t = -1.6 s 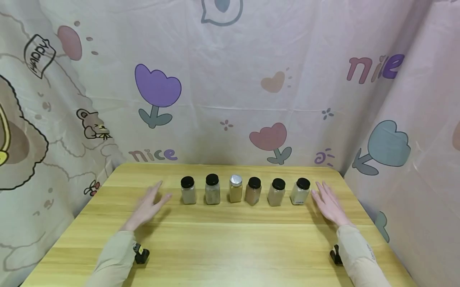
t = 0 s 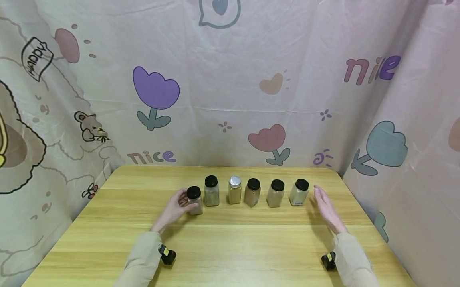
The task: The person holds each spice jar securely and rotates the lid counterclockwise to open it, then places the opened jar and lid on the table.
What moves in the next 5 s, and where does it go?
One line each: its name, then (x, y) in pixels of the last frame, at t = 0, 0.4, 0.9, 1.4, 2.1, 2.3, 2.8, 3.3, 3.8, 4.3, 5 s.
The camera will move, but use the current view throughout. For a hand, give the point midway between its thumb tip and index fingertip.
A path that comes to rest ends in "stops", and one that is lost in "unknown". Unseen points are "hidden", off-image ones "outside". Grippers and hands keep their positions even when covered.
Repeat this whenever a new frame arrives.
glass spice jar with pale powder: (195, 204) (201, 210) (213, 213) (225, 214) (234, 215) stops
black jar lid with white liner: (193, 192) (200, 197) (212, 201) (224, 202) (234, 202) stops
left hand: (190, 200) (196, 206) (208, 209) (221, 209) (230, 210) stops
right hand: (314, 188) (314, 188) (309, 187) (268, 188) (229, 202) stops

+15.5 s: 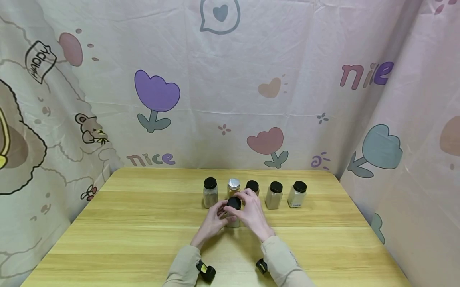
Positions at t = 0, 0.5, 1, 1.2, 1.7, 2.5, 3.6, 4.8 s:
glass spice jar with pale powder: (234, 218) (234, 218) (234, 217) (234, 217) (231, 217) (215, 215) (187, 201) (183, 193)
black jar lid with white liner: (234, 203) (234, 203) (234, 203) (234, 203) (235, 201) (230, 204) (205, 220) (185, 217)
left hand: (229, 212) (229, 212) (230, 212) (230, 212) (228, 213) (211, 211) (180, 197) (165, 192)
right hand: (224, 205) (223, 204) (224, 204) (225, 204) (226, 201) (222, 205) (197, 222) (176, 219)

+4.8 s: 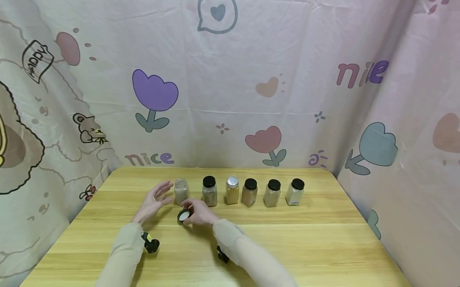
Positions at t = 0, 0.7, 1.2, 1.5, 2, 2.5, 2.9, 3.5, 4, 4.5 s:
left hand: (164, 191) (160, 192) (160, 193) (159, 194) (163, 197) (183, 200) (191, 198) (199, 190) (202, 190) (205, 195)
right hand: (176, 218) (171, 216) (174, 216) (179, 217) (203, 217) (230, 215) (243, 216) (250, 214) stops

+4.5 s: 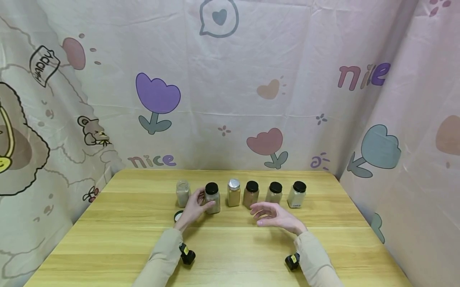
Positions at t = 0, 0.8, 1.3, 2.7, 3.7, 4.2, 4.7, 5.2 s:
glass spice jar with grey-green spice: (213, 202) (225, 215) (230, 219) stops
black jar lid: (211, 188) (225, 201) (231, 203) stops
left hand: (206, 197) (220, 210) (226, 216) stops
right hand: (250, 217) (238, 208) (222, 206) stops

